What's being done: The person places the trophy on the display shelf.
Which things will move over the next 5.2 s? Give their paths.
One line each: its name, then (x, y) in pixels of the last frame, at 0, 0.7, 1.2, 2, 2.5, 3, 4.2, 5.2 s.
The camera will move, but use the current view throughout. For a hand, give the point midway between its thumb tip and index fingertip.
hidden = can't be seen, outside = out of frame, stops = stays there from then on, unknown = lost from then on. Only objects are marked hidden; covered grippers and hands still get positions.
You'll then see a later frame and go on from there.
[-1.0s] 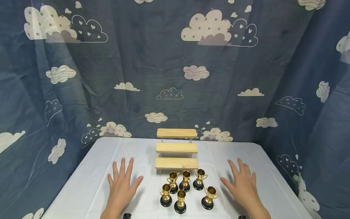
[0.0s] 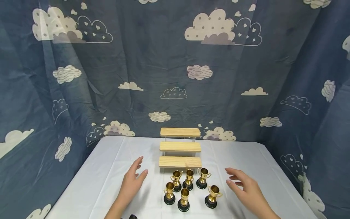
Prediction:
small gold trophy with black base: (212, 196) (212, 196) (213, 197) (212, 196) (212, 196) (212, 195) (211, 184) (206, 172)
left hand: (151, 162) (159, 159) (164, 157) stops
right hand: (229, 173) (217, 187) (219, 189) (217, 188) (217, 189) (216, 187) (216, 175) (213, 163)

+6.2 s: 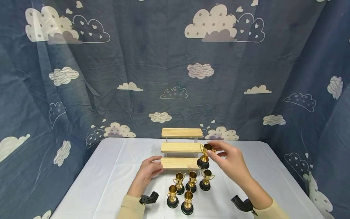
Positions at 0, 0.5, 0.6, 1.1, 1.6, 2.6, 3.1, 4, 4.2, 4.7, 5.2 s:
small gold trophy with black base: (205, 156) (200, 149) (200, 148) (194, 138) (192, 133) (185, 126) stops
right hand: (212, 146) (206, 140) (205, 138) (199, 130) (197, 124) (189, 118) (188, 118) (186, 117) (186, 117) (188, 118) (193, 121)

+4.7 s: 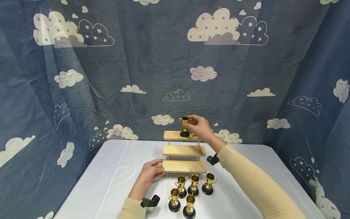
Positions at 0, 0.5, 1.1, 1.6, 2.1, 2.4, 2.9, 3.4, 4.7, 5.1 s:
right hand: (190, 121) (195, 123) (199, 130) (200, 141) (204, 150) (206, 157) (209, 168) (211, 172) (211, 177) (212, 177)

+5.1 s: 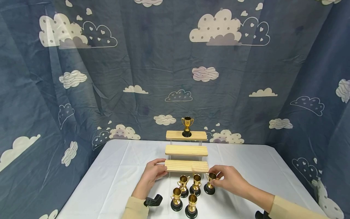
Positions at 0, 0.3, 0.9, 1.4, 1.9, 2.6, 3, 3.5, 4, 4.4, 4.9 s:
small gold trophy with black base: (211, 184) (211, 183) (211, 183) (212, 181) (211, 179) (210, 175) (209, 173) (209, 172) (207, 169) (204, 167) (199, 163)
right hand: (213, 177) (213, 177) (214, 175) (215, 174) (215, 171) (215, 168) (214, 166) (214, 165) (212, 162) (209, 160) (205, 155)

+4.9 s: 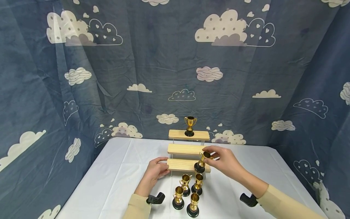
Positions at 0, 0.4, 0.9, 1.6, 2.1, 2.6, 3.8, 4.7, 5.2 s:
small gold trophy with black base: (202, 162) (199, 159) (196, 155) (192, 150) (188, 147) (185, 146) (182, 141) stops
right hand: (208, 155) (204, 152) (201, 148) (198, 143) (193, 139) (190, 138) (185, 133) stops

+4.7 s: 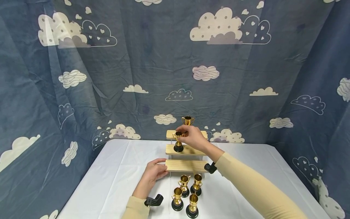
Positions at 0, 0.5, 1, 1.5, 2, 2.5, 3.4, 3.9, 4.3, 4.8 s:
right hand: (182, 134) (182, 134) (186, 135) (192, 136) (197, 138) (201, 145) (200, 159) (200, 168) (200, 173) (200, 176)

